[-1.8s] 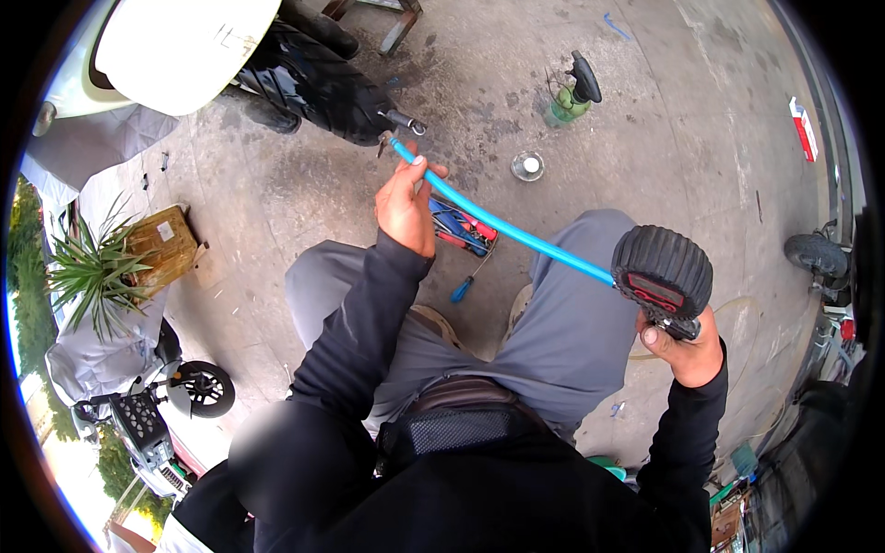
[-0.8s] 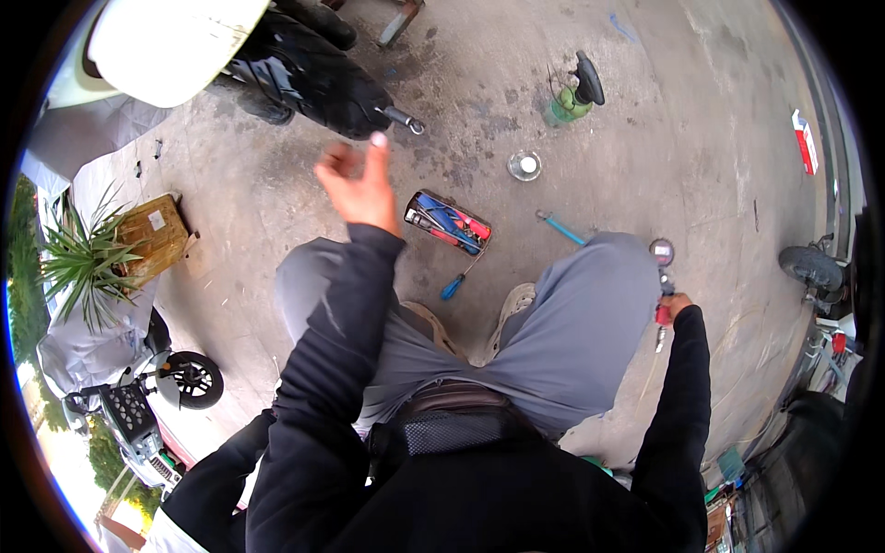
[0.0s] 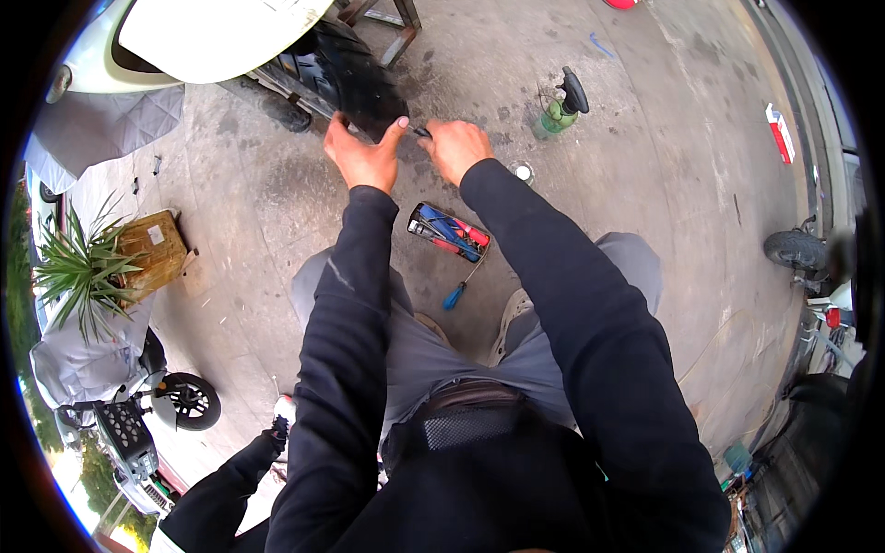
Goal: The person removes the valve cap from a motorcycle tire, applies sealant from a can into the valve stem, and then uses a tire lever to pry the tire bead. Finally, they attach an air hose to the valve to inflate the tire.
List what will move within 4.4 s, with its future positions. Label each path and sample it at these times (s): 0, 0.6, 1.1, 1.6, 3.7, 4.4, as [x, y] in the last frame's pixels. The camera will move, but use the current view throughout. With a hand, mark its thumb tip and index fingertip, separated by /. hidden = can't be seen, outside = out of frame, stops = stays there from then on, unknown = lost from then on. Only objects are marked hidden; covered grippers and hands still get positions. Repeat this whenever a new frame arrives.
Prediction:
black-handled tire reamer: [422, 131] [515, 216] stops
blue-handled plug insertion tool: [455, 294] [455, 294] [455, 294] [455, 294] hidden [414, 215]
scooter wheel with black tire: [343, 80] [344, 74] [351, 81] [347, 86] [343, 108] [343, 108]
left hand: [408, 123]/[341, 114] [418, 119]/[349, 107] [417, 122]/[346, 106] [415, 123]/[349, 103] [552, 306]/[534, 299] [448, 302]/[439, 284]
right hand: [423, 143]/[437, 141] [520, 225]/[525, 220] [486, 235]/[491, 224] [462, 250]/[465, 238] [500, 280]/[511, 276] [444, 223]/[437, 212]

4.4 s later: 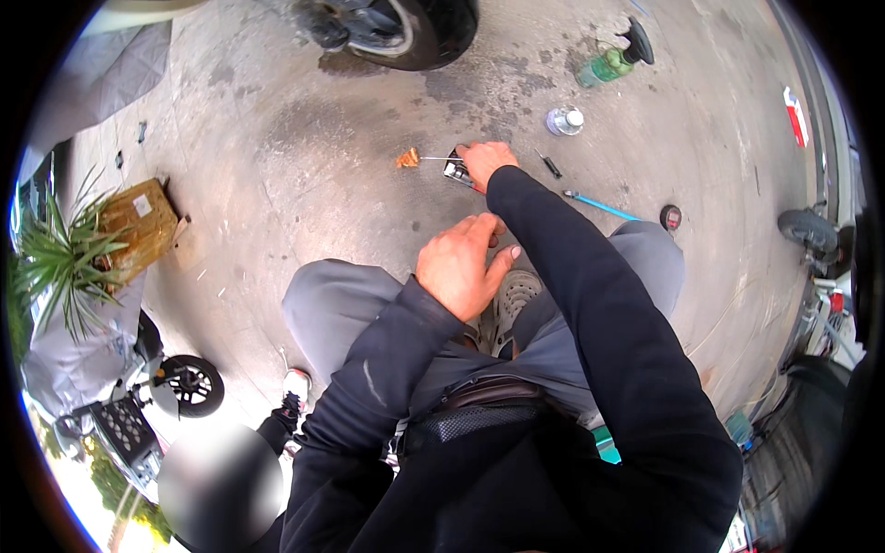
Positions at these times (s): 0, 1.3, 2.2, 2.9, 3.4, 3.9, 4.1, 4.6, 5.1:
blue-handled plug insertion tool: [445, 158] [556, 156] [546, 240] hidden hidden hidden hidden hidden hidden
tire plug strip: hidden [334, 145] hidden [493, 144] [488, 137] [484, 138] [484, 140] [487, 158] [485, 166]
left hand: [508, 252]/[495, 232] [312, 136]/[313, 138] [468, 119]/[463, 135] [487, 150]/[484, 131] [481, 144]/[478, 126] [478, 144]/[476, 130] [476, 146]/[475, 133] [487, 168]/[477, 163] [479, 173]/[464, 171]
right hand: [474, 169]/[466, 156] [536, 142]/[538, 142] [494, 156]/[475, 196] [535, 166]/[526, 167] [524, 162]/[514, 173] [519, 154]/[503, 179] [516, 155]/[503, 182] [504, 169]/[496, 206] [506, 177]/[498, 197]

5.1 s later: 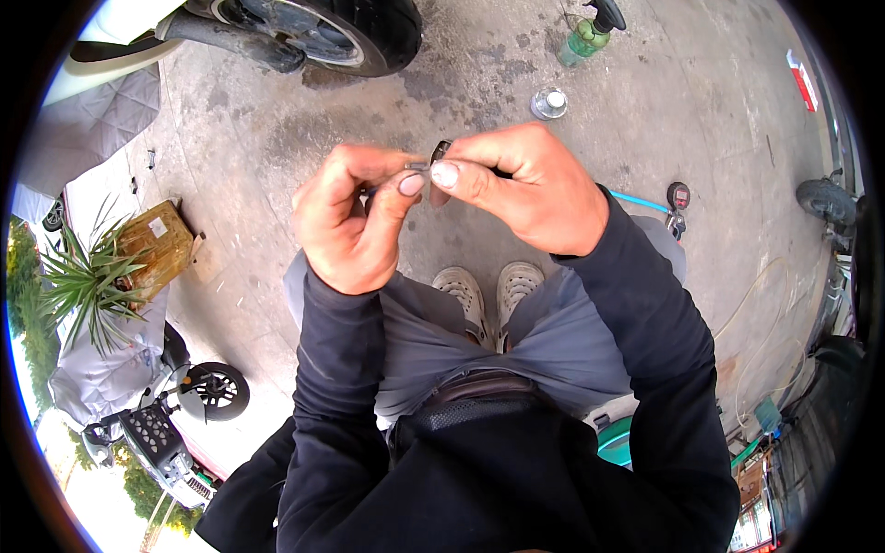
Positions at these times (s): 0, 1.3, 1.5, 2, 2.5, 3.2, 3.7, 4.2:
blue-handled plug insertion tool: hidden hidden hidden [497, 211] [519, 184] [546, 151] [550, 156] [517, 187]
tire plug strip: [419, 166] [439, 128] [469, 135] [457, 213] [437, 171] [412, 122] [427, 118] [448, 89]
blue plastic backing film: hidden [428, 137] [459, 182] [456, 255] [452, 102] [402, 100] [402, 100] hidden
left hand: [412, 175]/[399, 174] [425, 157]/[430, 159] [439, 194]/[437, 205] [448, 197]/[456, 175] [362, 127]/[360, 125] [396, 120]/[398, 137] [428, 140]/[428, 157] [418, 119]/[422, 115]
right hand: [436, 175]/[445, 194] [459, 117]/[472, 164] [472, 114]/[497, 142] [459, 195]/[485, 197] [497, 95]/[511, 118] [422, 126]/[434, 124] [439, 106]/[458, 124] [442, 109]/[449, 156]

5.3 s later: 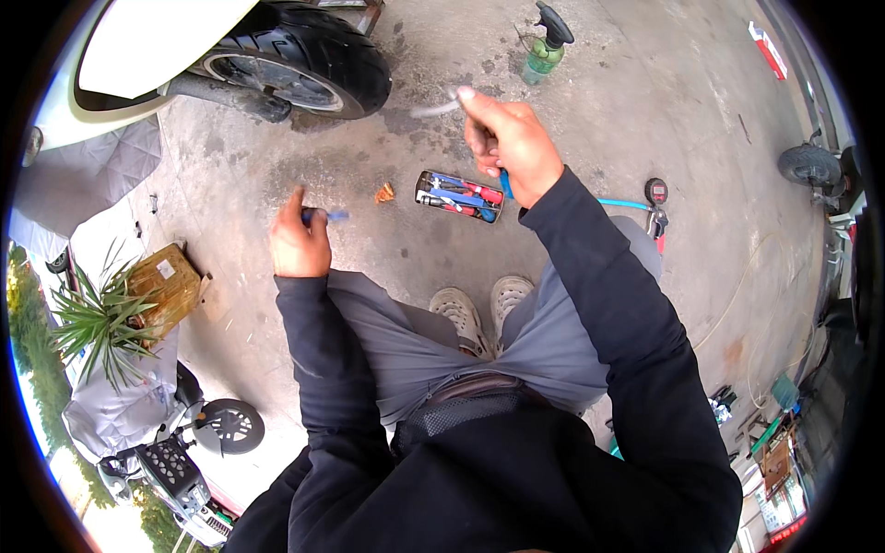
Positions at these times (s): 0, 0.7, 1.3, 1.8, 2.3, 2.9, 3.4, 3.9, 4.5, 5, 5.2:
blue-handled plug insertion tool: [506, 182] [517, 166] [523, 155] [604, 136] [460, 152] [497, 128] [507, 115] [520, 103] [520, 93] stops
tire plug strip: [437, 108] [392, 165] [453, 123] [599, 67] [406, 108] [449, 110] [450, 89] [460, 51] [470, 30] [472, 34] [482, 20]
metal can of rubber cement: [518, 124] [518, 124] [518, 124] [534, 142] [474, 192] [497, 166] [502, 157] [497, 136] [496, 125] [501, 125] [505, 123]
white can cap with brush: [522, 119] [522, 119] [522, 119] [515, 125] [448, 183] [466, 153] [473, 149] [448, 123] [465, 116] [452, 117] [437, 110]
blue plastic backing film: [324, 216] [390, 274] [390, 274] [390, 274] [390, 274] [390, 274] hidden hidden hidden hidden hidden
left hand: [310, 200]/[306, 204] [379, 166]/[386, 169] [431, 113]/[445, 127] [518, 136]/[515, 119] [445, 161]/[420, 175] [475, 153]/[466, 151] [470, 130]/[470, 148] [443, 108]/[451, 130] [469, 130]/[461, 102] [455, 128]/[449, 105] [433, 120]/[424, 98]
right hand: [464, 92]/[476, 144] [401, 176]/[405, 186] [529, 164]/[529, 150] [588, 182]/[599, 152] [479, 231]/[483, 191] [503, 198]/[511, 155] [514, 170]/[518, 140] [505, 164]/[519, 120] [501, 150]/[510, 98] stops

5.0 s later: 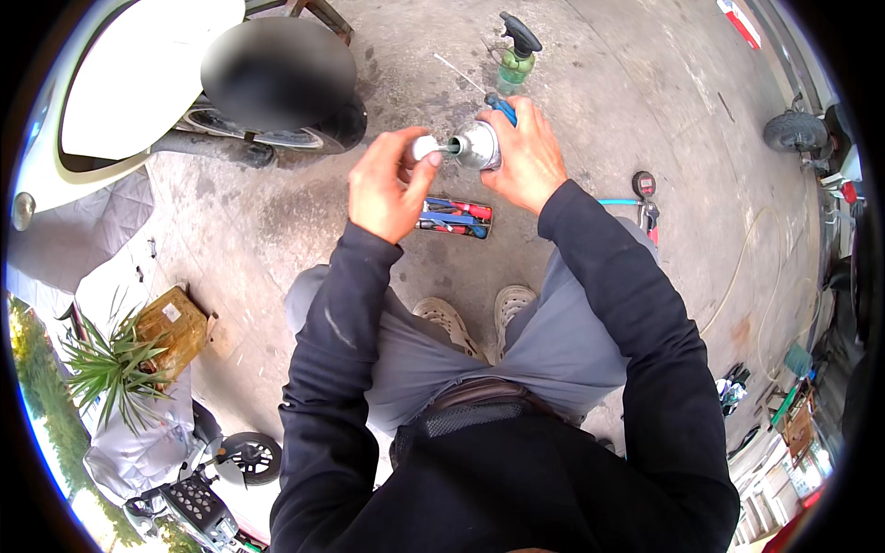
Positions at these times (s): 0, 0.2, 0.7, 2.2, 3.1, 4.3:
black-handled tire reamer: [505, 184] [505, 184] [505, 184] [505, 184] [505, 184] [411, 129]
blue-handled plug insertion tool: [498, 105] [501, 104] [501, 105] [521, 147] [488, 119] [488, 119]
tire plug strip: [437, 55] [446, 40] [442, 39] [472, 127] hidden hidden
white can cap with brush: [426, 148] [412, 146] [416, 149] [422, 127] [401, 136] [366, 151]
left hand: [431, 156]/[423, 134] [409, 153]/[396, 132] [404, 154]/[391, 134] [418, 141]/[411, 140] [393, 153]/[390, 150] [364, 169]/[344, 168]
right hand: [490, 167]/[485, 119] [484, 169]/[483, 117] [479, 174]/[477, 115] [537, 160]/[530, 144] [522, 155]/[533, 153] [411, 137]/[414, 123]

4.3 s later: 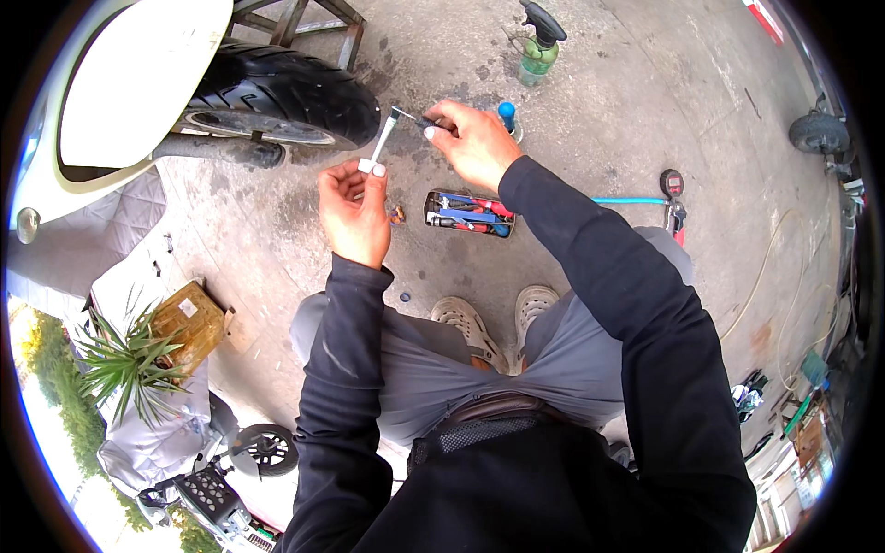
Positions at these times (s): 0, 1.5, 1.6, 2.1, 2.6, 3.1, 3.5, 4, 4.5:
black-handled tire reamer: [429, 124] [386, 129] [385, 132] [390, 132] [378, 128] [359, 130] [413, 133] [352, 149] [357, 146]
white can cap with brush: [378, 151] [311, 31] [313, 32] [321, 35] [338, 44] [336, 41] [341, 22] [334, 26] [334, 28]
scooter wheel with black tire: [288, 101] [332, 111] [332, 113] [335, 117] [342, 121] [238, 92] [229, 95] stops
left hand: [379, 167]/[359, 165] [314, 46]/[297, 28] [315, 43]/[295, 28] [323, 49]/[307, 27] [336, 59]/[326, 37] [331, 62]/[321, 42] [331, 46]/[319, 22] [325, 49]/[313, 26] [328, 48]/[314, 34]
right hand: [429, 132]/[432, 117] [390, 137]/[395, 126] [387, 139]/[391, 129] [391, 140]/[397, 128] [384, 141]/[397, 132] [358, 141]/[376, 136] [413, 140]/[430, 146] [344, 164]/[347, 165] [349, 160]/[351, 160]

